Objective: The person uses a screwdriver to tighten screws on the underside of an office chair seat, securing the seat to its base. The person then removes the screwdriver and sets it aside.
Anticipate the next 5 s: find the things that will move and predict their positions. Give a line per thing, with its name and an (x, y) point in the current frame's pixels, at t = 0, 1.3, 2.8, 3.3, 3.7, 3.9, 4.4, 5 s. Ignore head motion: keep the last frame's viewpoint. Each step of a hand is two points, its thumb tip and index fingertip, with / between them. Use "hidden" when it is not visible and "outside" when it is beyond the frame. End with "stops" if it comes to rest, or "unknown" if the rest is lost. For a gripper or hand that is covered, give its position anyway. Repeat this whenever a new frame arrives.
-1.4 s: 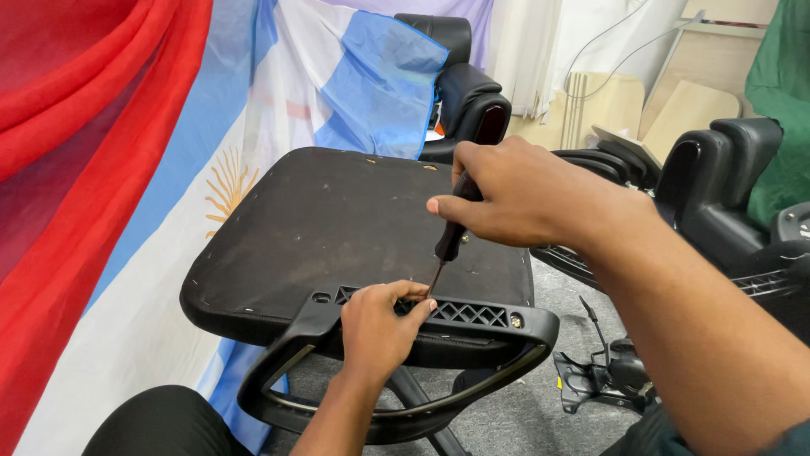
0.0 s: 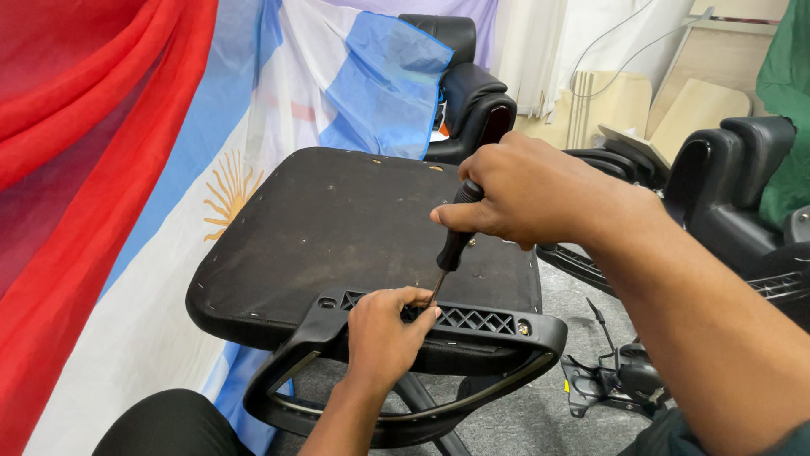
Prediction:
left hand: (436, 310)/(431, 297) (437, 308)/(431, 296) (444, 324)/(430, 301) (450, 328)/(434, 295) (444, 312)/(430, 310) (447, 311)/(433, 307) (446, 317)/(432, 314) (444, 316)/(435, 307)
right hand: (436, 218)/(497, 217) (443, 237)/(464, 213) (460, 237)/(477, 216) (460, 223)/(471, 211) (435, 229)/(425, 196) (435, 169)/(435, 194) (439, 145)/(440, 196) (426, 156)/(447, 206)

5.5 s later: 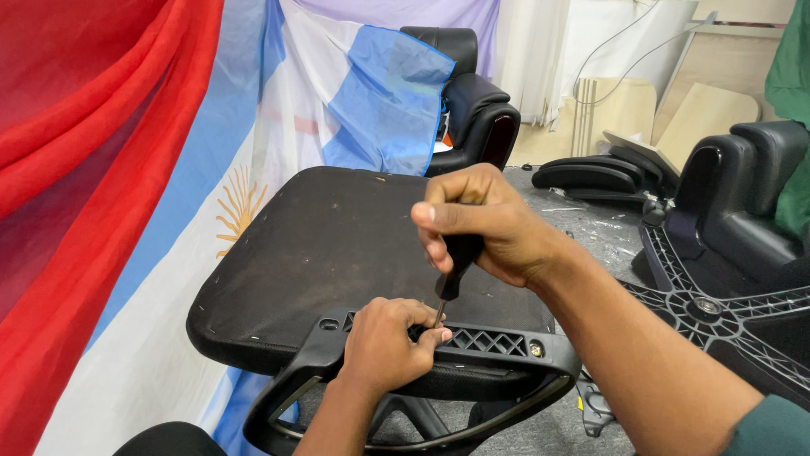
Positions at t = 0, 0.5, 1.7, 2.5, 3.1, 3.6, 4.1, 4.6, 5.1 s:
right hand: (422, 208)/(443, 237) (487, 164)/(485, 224) (418, 222)/(445, 257) (441, 205)/(449, 195) (430, 231)/(494, 233) (436, 246)/(465, 233) (457, 252)/(463, 225) (455, 236)/(489, 241) (422, 238)/(471, 227)

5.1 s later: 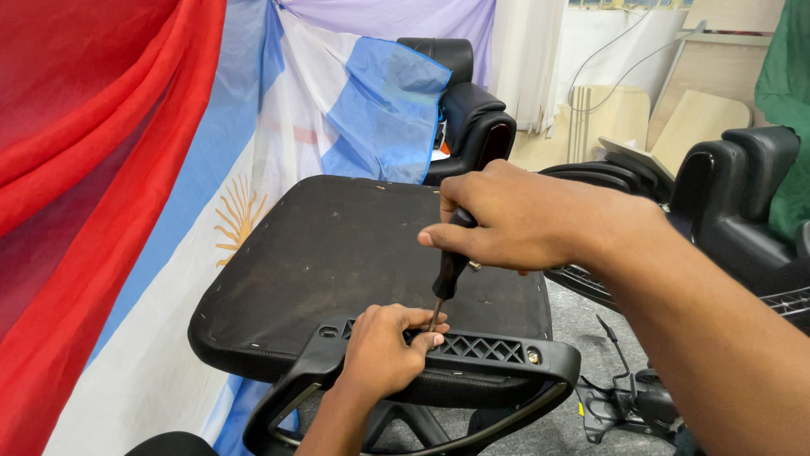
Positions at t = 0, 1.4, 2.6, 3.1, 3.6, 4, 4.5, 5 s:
black-handled screwdriver: (449, 272) (456, 272) (456, 274) (459, 273) (461, 274) (462, 274) (460, 271) (470, 278)
right hand: (419, 243)/(467, 233) (450, 253)/(460, 227) (455, 253)/(466, 225) (448, 251)/(458, 216) (439, 222)/(483, 224) (459, 258)/(473, 219) (461, 226)/(489, 220) (455, 238)/(477, 207)

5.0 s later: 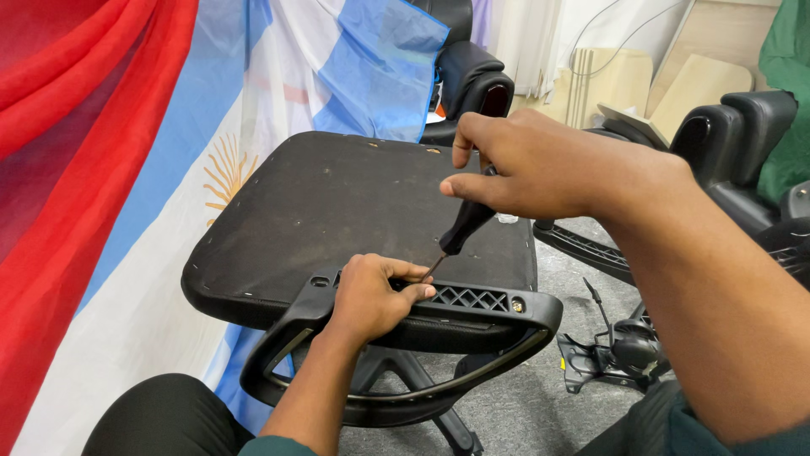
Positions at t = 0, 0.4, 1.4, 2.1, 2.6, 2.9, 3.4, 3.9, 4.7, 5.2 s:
right hand: (445, 191)/(468, 162) (449, 204)/(467, 184) (445, 202)/(460, 175) (438, 197)/(452, 172) (449, 189)/(465, 159) (453, 191)/(463, 164) (447, 182)/(474, 167) (451, 174)/(491, 178) (460, 181)/(501, 184) (451, 171)/(478, 162)

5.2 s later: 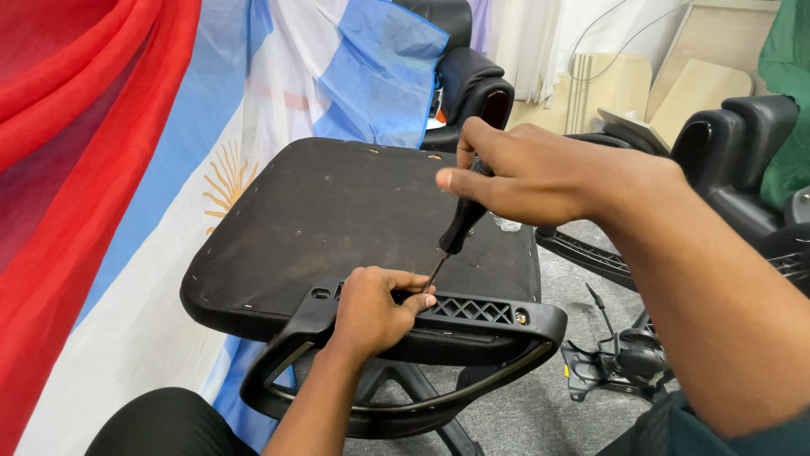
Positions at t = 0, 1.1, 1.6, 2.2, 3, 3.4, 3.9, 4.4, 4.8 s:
black-handled screwdriver: (458, 229) (443, 238) (450, 233) (449, 234) (454, 235) (450, 237) (446, 238) (441, 244) (446, 234)
right hand: (453, 181)/(480, 170) (432, 218)/(448, 192) (455, 207)/(469, 187) (435, 208)/(444, 175) (438, 191)/(496, 206) (437, 209)/(442, 177) (453, 212)/(468, 208) (423, 224)/(453, 206) (437, 217)/(449, 192)

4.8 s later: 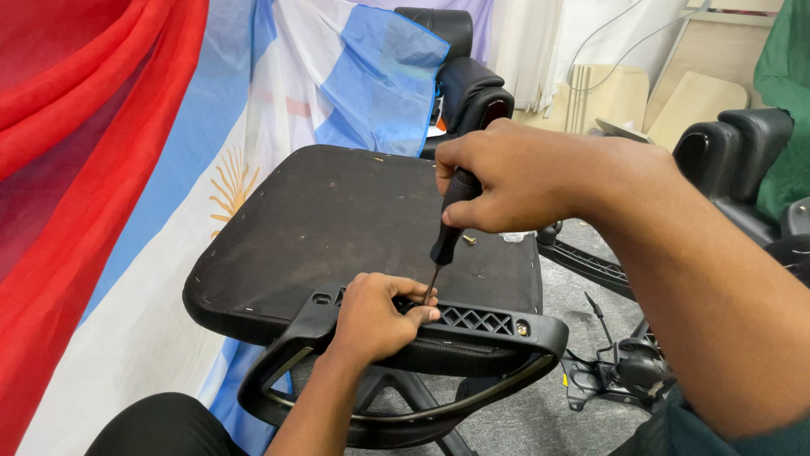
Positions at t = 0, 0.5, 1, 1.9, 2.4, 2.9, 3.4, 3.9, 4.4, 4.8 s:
black-handled screwdriver: (448, 241) (453, 245) (456, 244) (460, 246) (455, 243) (458, 243) (458, 239) (471, 240) stops
right hand: (440, 224)/(451, 200) (439, 218)/(473, 212) (442, 219)/(448, 187) (456, 223)/(475, 198) (442, 205)/(468, 188) (457, 218)/(461, 184) (458, 203)/(479, 197) (466, 208)/(488, 192) (466, 198)/(498, 191) (484, 197)/(512, 200)

